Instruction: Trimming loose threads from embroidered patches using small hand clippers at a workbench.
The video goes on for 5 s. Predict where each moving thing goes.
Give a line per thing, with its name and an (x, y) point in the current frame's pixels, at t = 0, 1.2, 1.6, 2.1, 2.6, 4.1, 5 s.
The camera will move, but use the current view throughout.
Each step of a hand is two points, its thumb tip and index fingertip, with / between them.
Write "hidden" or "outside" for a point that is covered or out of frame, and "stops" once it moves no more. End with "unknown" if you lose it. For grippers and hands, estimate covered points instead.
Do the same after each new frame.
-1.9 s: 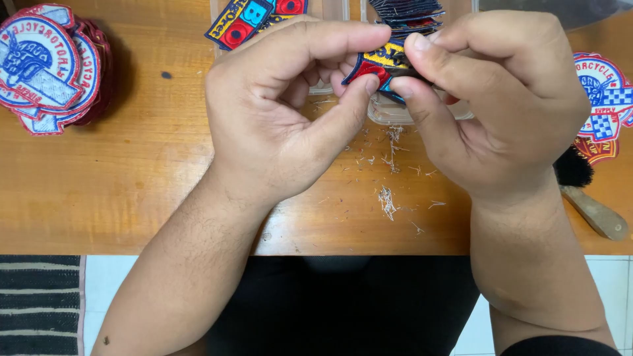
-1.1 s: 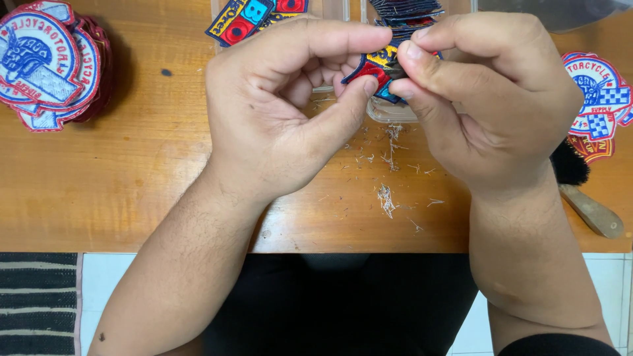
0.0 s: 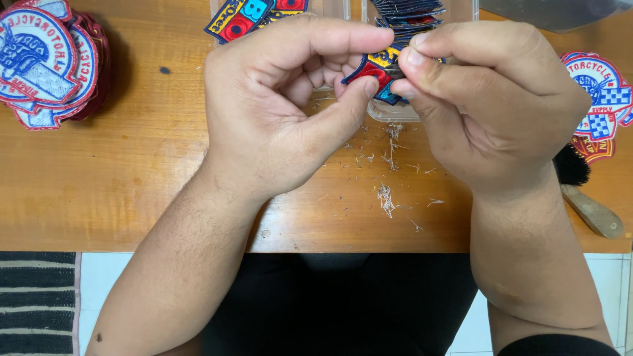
small black thread clippers: (397, 70) (395, 69) (395, 69) (402, 68) (399, 70) (396, 70) (438, 68)

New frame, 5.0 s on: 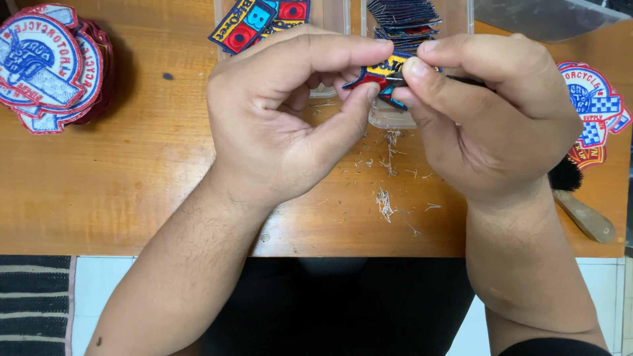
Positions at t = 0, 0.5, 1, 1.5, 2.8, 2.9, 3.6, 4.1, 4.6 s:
navy patch with yellow, red and blue embroidery: (381, 78) (381, 79) (381, 78) (381, 79) (381, 81) (381, 81) (384, 83) (380, 88) (379, 104)
small black thread clippers: (435, 78) (435, 80) (439, 80) (437, 81) (397, 82) (397, 83) (434, 70) (458, 109) (457, 111)
left hand: (375, 79)/(383, 49) (375, 80)/(381, 51) (373, 84)/(382, 53) (370, 85)/(383, 54) (376, 86)/(383, 54) (376, 86)/(385, 55) (369, 86)/(379, 55) (391, 90)/(384, 52) (365, 59)/(365, 55)
right hand: (407, 78)/(413, 73) (407, 79)/(415, 73) (405, 80)/(413, 73) (403, 80)/(413, 75) (406, 81)/(407, 85) (406, 81)/(407, 85) (430, 78)/(448, 68) (395, 102)/(412, 92) (395, 109)/(406, 99)

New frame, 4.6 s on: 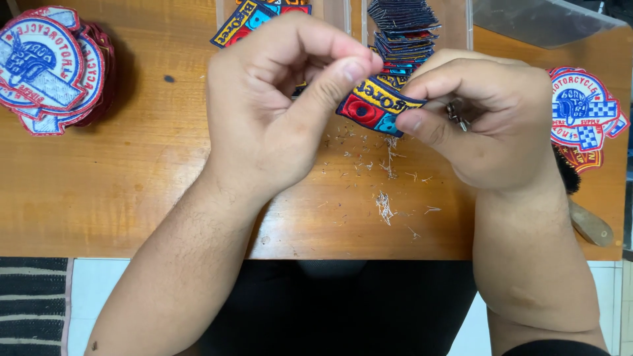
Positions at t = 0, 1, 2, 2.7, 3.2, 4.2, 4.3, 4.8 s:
navy patch with yellow, red and blue embroidery: (380, 106) (370, 73) (376, 83) (373, 80) (375, 90) stops
small black thread clippers: (456, 114) (459, 83) (442, 83) (443, 85) (443, 83) (443, 82) (440, 83) (436, 91)
left hand: (366, 61)/(366, 58) (379, 82)/(363, 31) (386, 89)/(382, 35) (379, 86)/(376, 27) (385, 91)/(375, 77) (384, 92)/(375, 68) stops
right hand: (395, 112)/(406, 102) (434, 89)/(473, 47) (407, 79)/(443, 57) (411, 84)/(445, 56) (408, 79)/(443, 55) (407, 78)/(441, 57) (404, 80)/(438, 57) (399, 88)/(432, 63)

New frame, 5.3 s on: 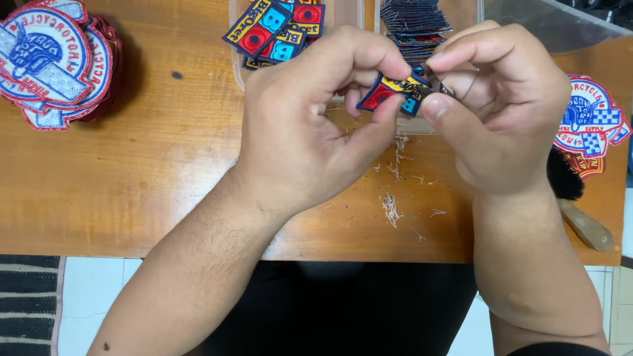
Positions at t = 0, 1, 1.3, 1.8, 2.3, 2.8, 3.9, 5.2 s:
navy patch with yellow, red and blue embroidery: (395, 92) (385, 94) (382, 101) (381, 103) stops
small black thread clippers: (433, 85) (438, 81) (423, 86) (417, 93) (410, 97) stops
left hand: (390, 95)/(396, 76) (378, 87)/(393, 68) (378, 100)/(399, 80) (375, 104)/(399, 84) (377, 108)/(401, 88) stops
right hand: (428, 94)/(444, 62) (430, 88)/(433, 61) (423, 95)/(418, 69) (416, 98)/(416, 82) (412, 103)/(414, 86) stops

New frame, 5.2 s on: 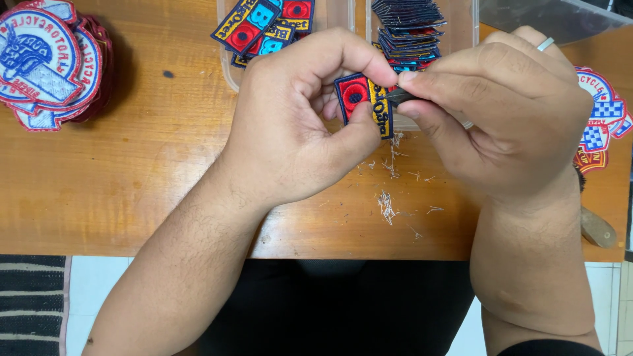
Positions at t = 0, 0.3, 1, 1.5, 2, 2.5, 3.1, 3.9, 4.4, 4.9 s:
navy patch with yellow, red and blue embroidery: (366, 103) (366, 104) (367, 105) (367, 105) (369, 104) (369, 105) (369, 103) (379, 105) (393, 91) (379, 98)
small black thread clippers: (401, 96) (401, 97) (400, 99) (400, 98) (398, 99) (396, 100) (404, 96) (468, 115) (480, 115) (471, 121)
left hand: (365, 108)/(390, 86) (371, 109)/(391, 87) (368, 109)/(390, 87) (364, 110)/(391, 87) (372, 110)/(390, 86) (370, 111)/(389, 87) (367, 109)/(391, 81) (390, 85)/(396, 80) (379, 66)/(368, 22) (392, 82)/(393, 83)
right hand: (402, 95)/(405, 86) (401, 95)/(406, 87) (399, 97)/(405, 90) (400, 98)/(406, 91) (401, 102)/(406, 90) (397, 103)/(405, 92) (403, 98)/(412, 90) (389, 127)/(413, 109) (401, 108)/(424, 111) (392, 120)/(416, 127)

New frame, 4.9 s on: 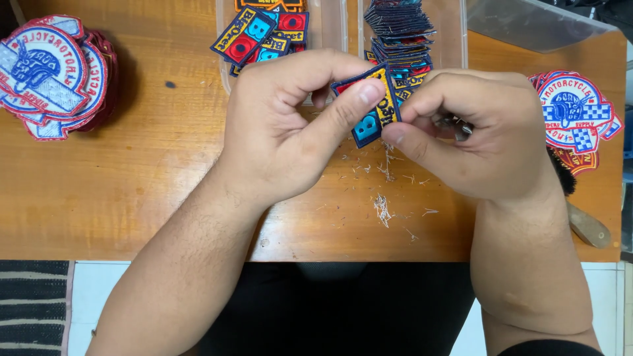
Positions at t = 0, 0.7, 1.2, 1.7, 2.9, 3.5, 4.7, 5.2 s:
navy patch with yellow, red and blue embroidery: (368, 104) (337, 31) (266, 35) (245, 35) stops
small black thread clippers: (457, 125) (447, 91) (421, 83) (408, 86) (447, 126) (443, 97) (446, 108) (415, 98)
navy patch with yellow, red and blue embroidery: hidden (387, 97) (387, 97) (385, 95) (368, 79) (366, 75) (366, 93) (342, 81)
left hand: (378, 89)/(381, 90) (318, 36)/(324, 23) (238, 35)/(244, 6) (266, 33)/(282, 5) (370, 101)/(372, 34) (349, 77)/(380, 36) (370, 97)/(358, 66) (343, 78)/(359, 27)
right hand: (383, 124)/(406, 130) (393, 80)/(407, 68) (406, 94)/(416, 72) (383, 117)/(426, 102) (388, 94)/(396, 94) (403, 61)/(397, 57) (405, 153)/(389, 84) (393, 118)/(394, 69)

